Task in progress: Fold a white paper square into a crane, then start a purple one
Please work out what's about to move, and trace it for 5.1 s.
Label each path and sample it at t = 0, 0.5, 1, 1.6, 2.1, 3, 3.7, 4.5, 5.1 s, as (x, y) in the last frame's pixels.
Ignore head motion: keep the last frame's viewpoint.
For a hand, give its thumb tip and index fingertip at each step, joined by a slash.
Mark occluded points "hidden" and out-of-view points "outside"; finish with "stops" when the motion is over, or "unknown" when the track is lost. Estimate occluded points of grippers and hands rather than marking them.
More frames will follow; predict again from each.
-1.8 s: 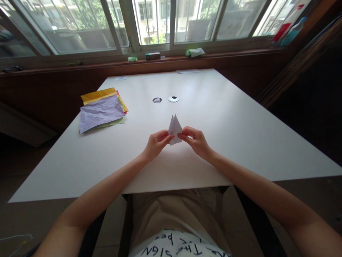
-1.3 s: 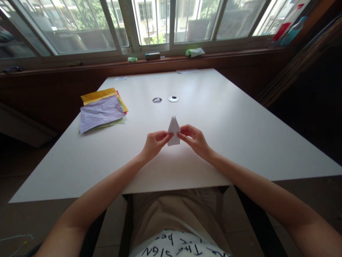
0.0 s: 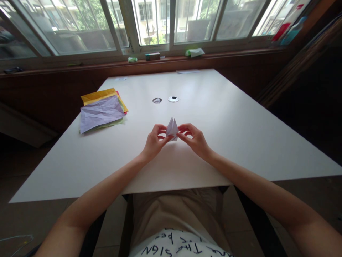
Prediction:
left hand: (173, 136)/(166, 130) (173, 135)/(173, 133) (173, 136)/(171, 132) (173, 136)/(167, 136) (178, 143)/(173, 135) (174, 137)/(171, 134) (172, 135)/(174, 133) (172, 135)/(168, 127) (173, 135)/(170, 133)

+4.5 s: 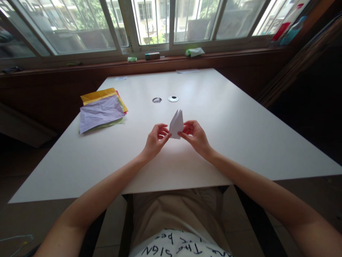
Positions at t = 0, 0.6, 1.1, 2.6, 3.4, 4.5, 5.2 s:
left hand: (172, 134)/(167, 127) (173, 135)/(170, 133) (173, 136)/(172, 133) (171, 139)/(172, 134) (174, 137)/(172, 134) (173, 136)/(171, 136) (173, 135)/(170, 137)
right hand: (178, 133)/(184, 126) (174, 139)/(177, 131) (174, 140)/(176, 134) (175, 138)/(177, 132) (175, 138)/(177, 132) (175, 138)/(175, 136) (176, 136)/(176, 137)

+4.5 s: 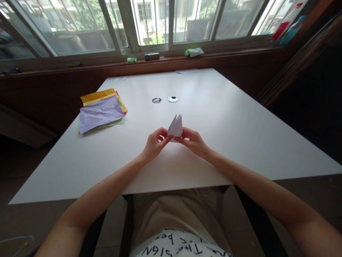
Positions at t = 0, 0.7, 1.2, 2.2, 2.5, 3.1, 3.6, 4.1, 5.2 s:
white folded paper crane: (175, 128) (173, 130) (173, 132) (173, 134) (173, 135) (173, 134) (173, 133) (173, 134) (173, 131)

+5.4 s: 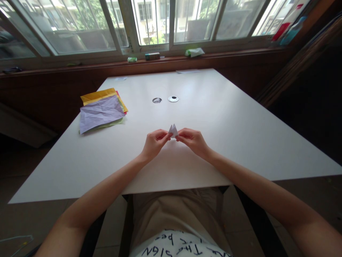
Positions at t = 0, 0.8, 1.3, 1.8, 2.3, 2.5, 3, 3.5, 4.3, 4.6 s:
left hand: (172, 134)/(172, 138) (171, 133)/(170, 131) (172, 133)/(169, 131) stops
right hand: (176, 137)/(176, 139) (176, 136)/(174, 133) (178, 134)/(176, 131) (178, 133)/(177, 131) (178, 133)/(177, 133) (178, 134)/(177, 132) (178, 133)/(177, 133) (178, 134)/(177, 133) stops

